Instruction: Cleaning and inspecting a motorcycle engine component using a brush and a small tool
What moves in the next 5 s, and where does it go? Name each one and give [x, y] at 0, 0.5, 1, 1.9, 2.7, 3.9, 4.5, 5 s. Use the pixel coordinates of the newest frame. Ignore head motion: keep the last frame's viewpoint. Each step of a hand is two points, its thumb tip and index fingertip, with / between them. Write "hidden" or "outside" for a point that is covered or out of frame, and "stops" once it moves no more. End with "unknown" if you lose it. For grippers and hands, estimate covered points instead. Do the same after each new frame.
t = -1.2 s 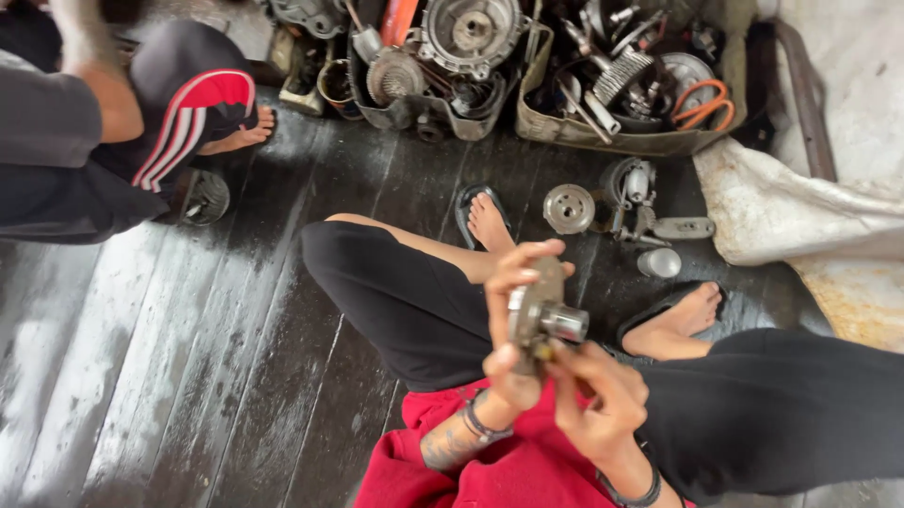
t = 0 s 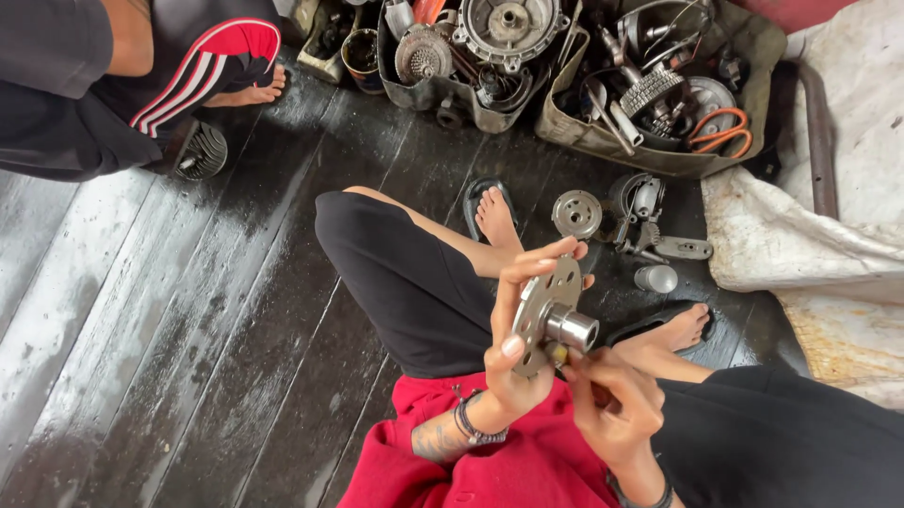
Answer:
perforated metal disc with hub shaft: [551, 316] [555, 313] [572, 317] [562, 321] [564, 336] [564, 296] [566, 303] [538, 293]
small yellow-handled brush: [561, 354] [621, 370] [604, 433] [583, 436] [592, 423] [661, 346] [628, 344] [661, 326]
left hand: [524, 332]/[560, 269] [526, 336]/[572, 272] [546, 352]/[603, 283] [534, 358]/[585, 288] [526, 378]/[580, 300] [513, 267]/[562, 237] [531, 298]/[569, 250] [491, 284]/[540, 236]
right hand: [575, 356]/[582, 376] [597, 345]/[598, 353] [593, 348]/[597, 358] [587, 351]/[590, 336] [597, 340]/[614, 317] [674, 318]/[690, 294] [620, 332]/[626, 326] [676, 299]/[673, 293]

